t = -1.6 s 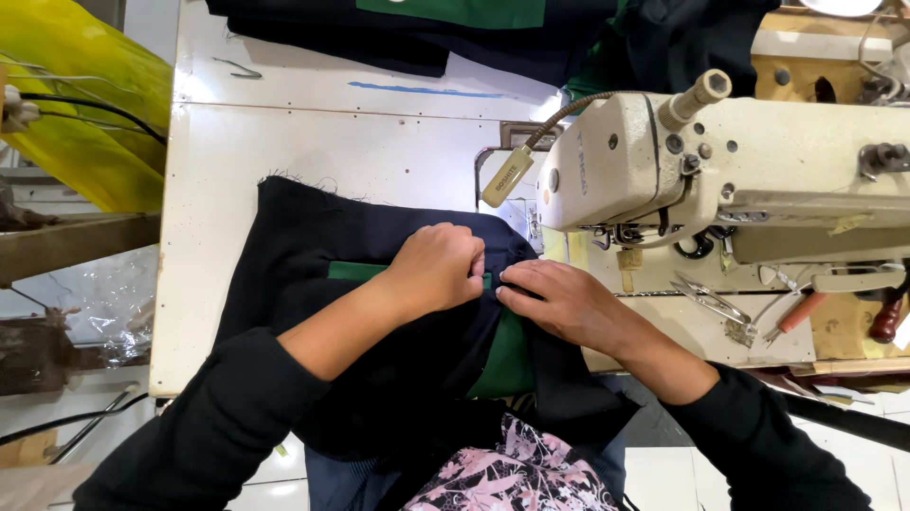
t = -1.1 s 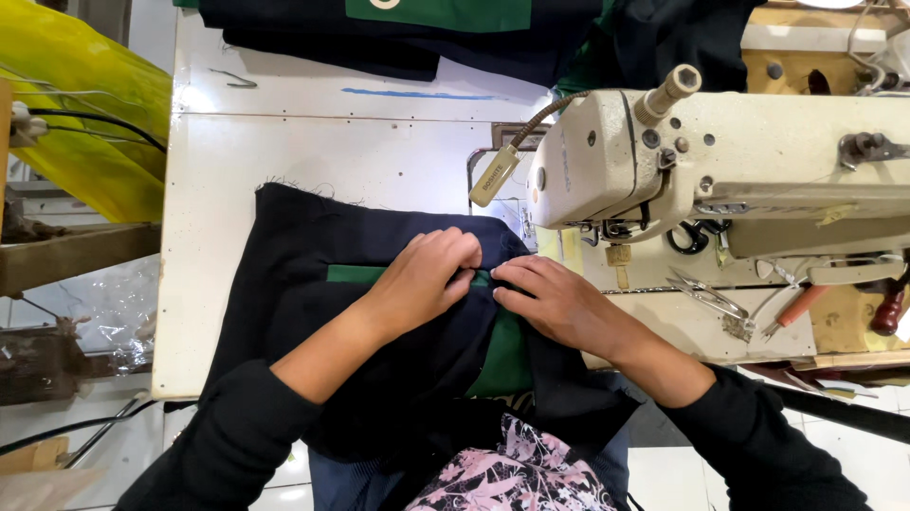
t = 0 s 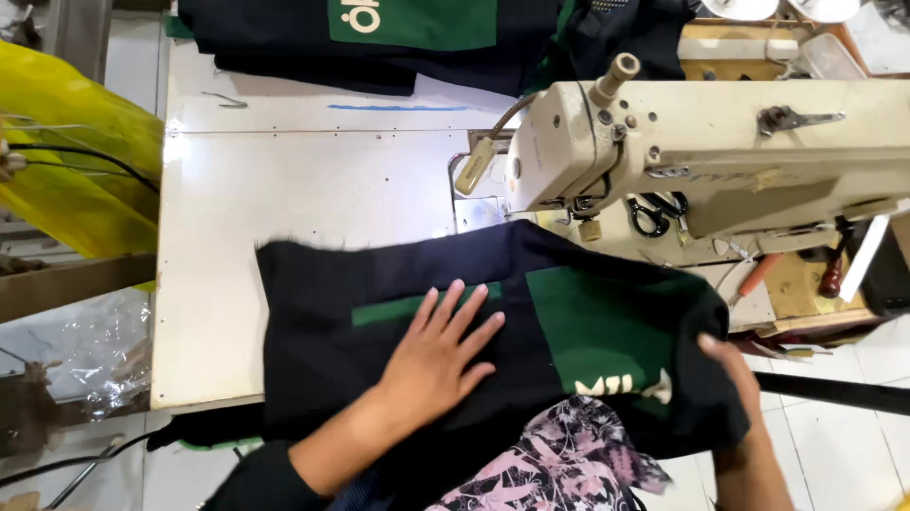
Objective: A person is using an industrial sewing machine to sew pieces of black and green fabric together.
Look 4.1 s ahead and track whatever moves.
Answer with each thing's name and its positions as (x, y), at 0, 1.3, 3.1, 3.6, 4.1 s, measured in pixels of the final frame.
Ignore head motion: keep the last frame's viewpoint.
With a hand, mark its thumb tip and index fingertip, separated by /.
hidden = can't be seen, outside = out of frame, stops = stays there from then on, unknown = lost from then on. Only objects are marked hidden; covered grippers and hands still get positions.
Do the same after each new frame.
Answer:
black garment piece with green panel: (483, 348) (494, 353) (419, 352) (384, 338) (396, 352)
left hand: (492, 361)/(501, 312) (474, 303)/(496, 267) (359, 309)/(364, 268) (319, 150)/(306, 79) (462, 296)/(461, 299)
right hand: (649, 368)/(653, 356) (698, 304)/(686, 309) (513, 277)/(517, 283) (510, 288)/(508, 284) (511, 315)/(497, 311)

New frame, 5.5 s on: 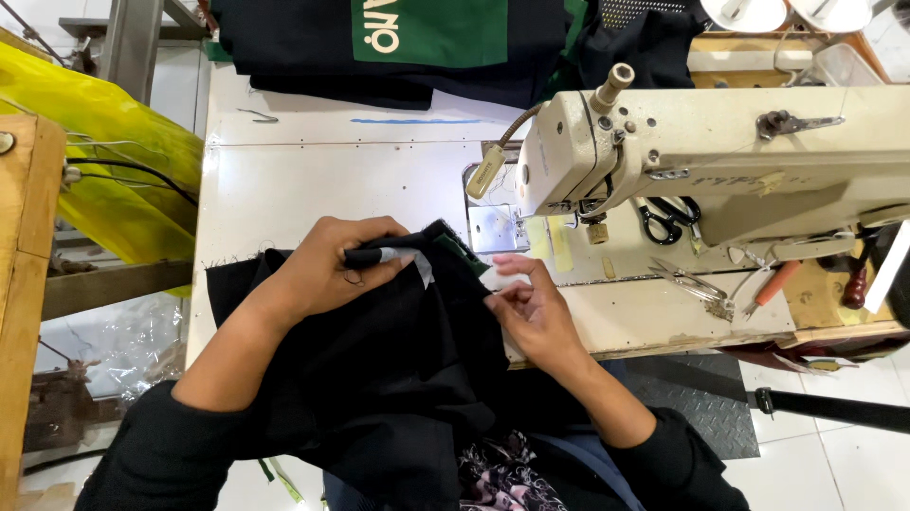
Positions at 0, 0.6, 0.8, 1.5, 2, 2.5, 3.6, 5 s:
black garment piece with green panel: (384, 362) (405, 367) (425, 358) (437, 330) (435, 331) (437, 326) (439, 331) (428, 336)
left hand: (400, 258)/(411, 253) (469, 294)/(463, 291) (488, 284)/(475, 282) (475, 261)/(489, 248) (488, 289)/(510, 275) (495, 276)/(500, 281) (499, 249)/(503, 256) (504, 275)/(482, 276)
right hand: (483, 301)/(500, 274) (505, 377)/(499, 366) (539, 350)/(539, 308) (507, 322)/(505, 284) (550, 340)/(558, 324) (544, 333)/(553, 322) (524, 313)/(529, 309) (509, 271)/(515, 265)

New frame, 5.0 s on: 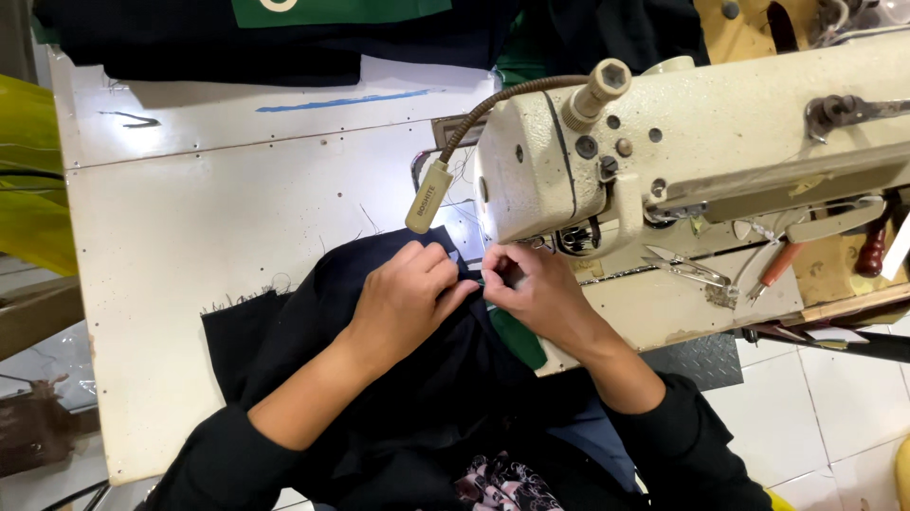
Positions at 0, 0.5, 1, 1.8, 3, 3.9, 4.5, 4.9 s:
black garment piece with green panel: (391, 369) (396, 371) (394, 371) (392, 370) (412, 359) (416, 357) (394, 339) (387, 324)
left hand: (472, 289)/(447, 291) (474, 296)/(467, 276) (479, 286)/(475, 279) (474, 276)/(468, 279) (472, 278)/(465, 236) (502, 322)/(499, 273) (486, 311)/(497, 273) (478, 294)/(490, 261)
right hand: (479, 276)/(486, 267) (498, 273)/(502, 259) (500, 295)/(509, 278) (501, 275)/(506, 266) (495, 270)/(514, 262) (515, 273)/(496, 261) (516, 282)/(484, 263) (510, 274)/(496, 257)

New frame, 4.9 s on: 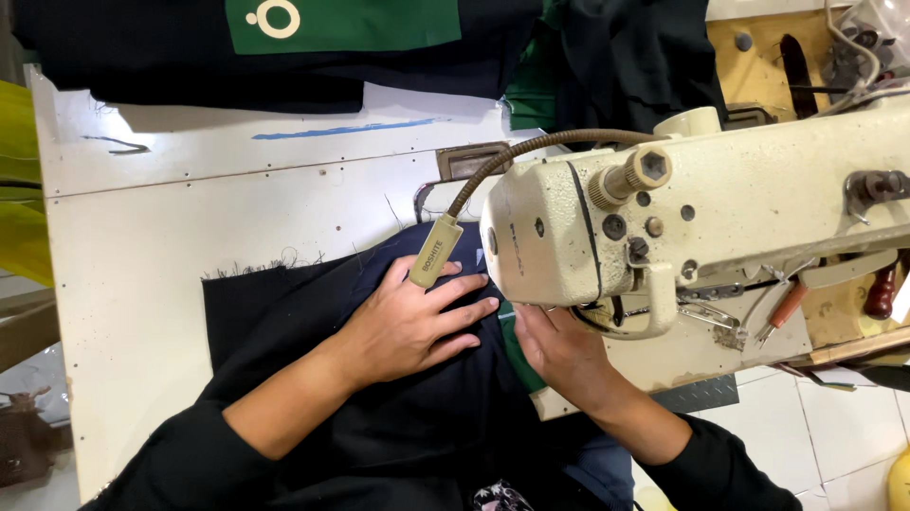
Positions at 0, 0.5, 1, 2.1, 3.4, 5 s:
left hand: (480, 338)/(493, 303) (485, 322)/(495, 295) (478, 312)/(490, 287) (476, 320)/(492, 297) (478, 327)/(491, 299) (486, 312)/(495, 284)
right hand: (513, 312)/(499, 296) (516, 311)/(520, 311) (524, 294)/(532, 305) (574, 299)/(567, 291) (638, 338)/(637, 324) unknown

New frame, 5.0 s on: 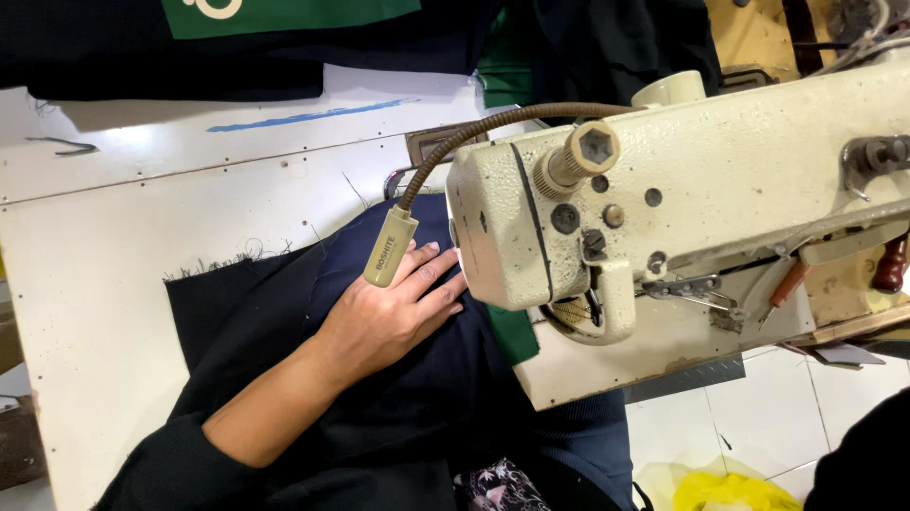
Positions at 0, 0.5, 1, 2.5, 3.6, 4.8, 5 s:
black garment piece with green panel: (363, 362) (363, 358) (365, 364) (352, 364) (339, 373) (343, 359) (340, 363)
left hand: (464, 303)/(472, 274) (463, 301)/(471, 273) (461, 302)/(467, 278) (459, 300)/(469, 276) (448, 308)/(471, 281) (441, 303)/(466, 278) (444, 300)/(465, 278)

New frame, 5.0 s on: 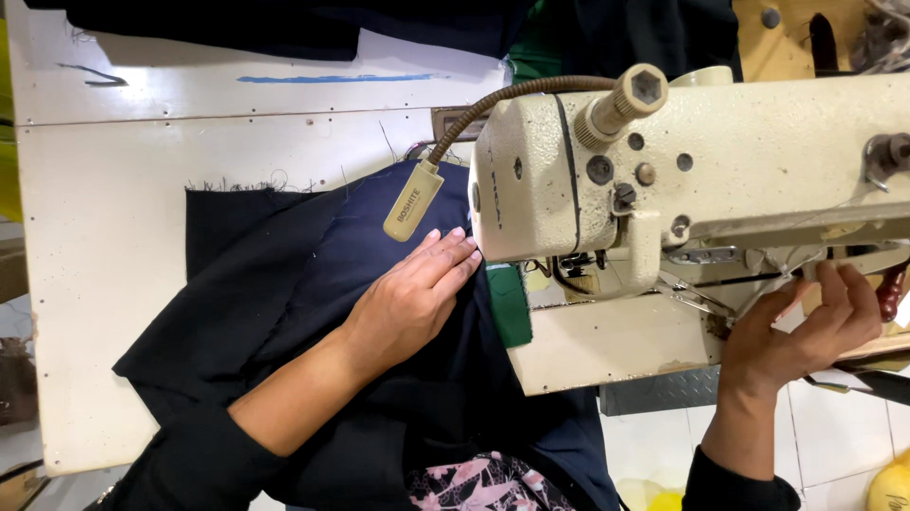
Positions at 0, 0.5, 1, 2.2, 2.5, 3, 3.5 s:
black garment piece with green panel: (348, 326) (347, 322) (342, 315) (341, 315) (339, 309) (340, 299) (343, 299)
cream sewing machine reverse lever: (857, 264) (852, 262) (855, 261) (855, 263) (851, 262) (849, 265) (835, 265)
left hand: (456, 277)/(480, 258) (459, 275)/(479, 256) (457, 271)/(477, 253) (457, 270)/(475, 253) (453, 263)/(473, 249) (450, 253)/(472, 239) (450, 253)/(472, 240)
right hand: (820, 284)/(823, 263) (813, 279)/(820, 262) (817, 283)/(821, 264) (815, 292)/(820, 266) (812, 292)/(820, 266) (813, 290)/(820, 267) (801, 289)/(791, 273)

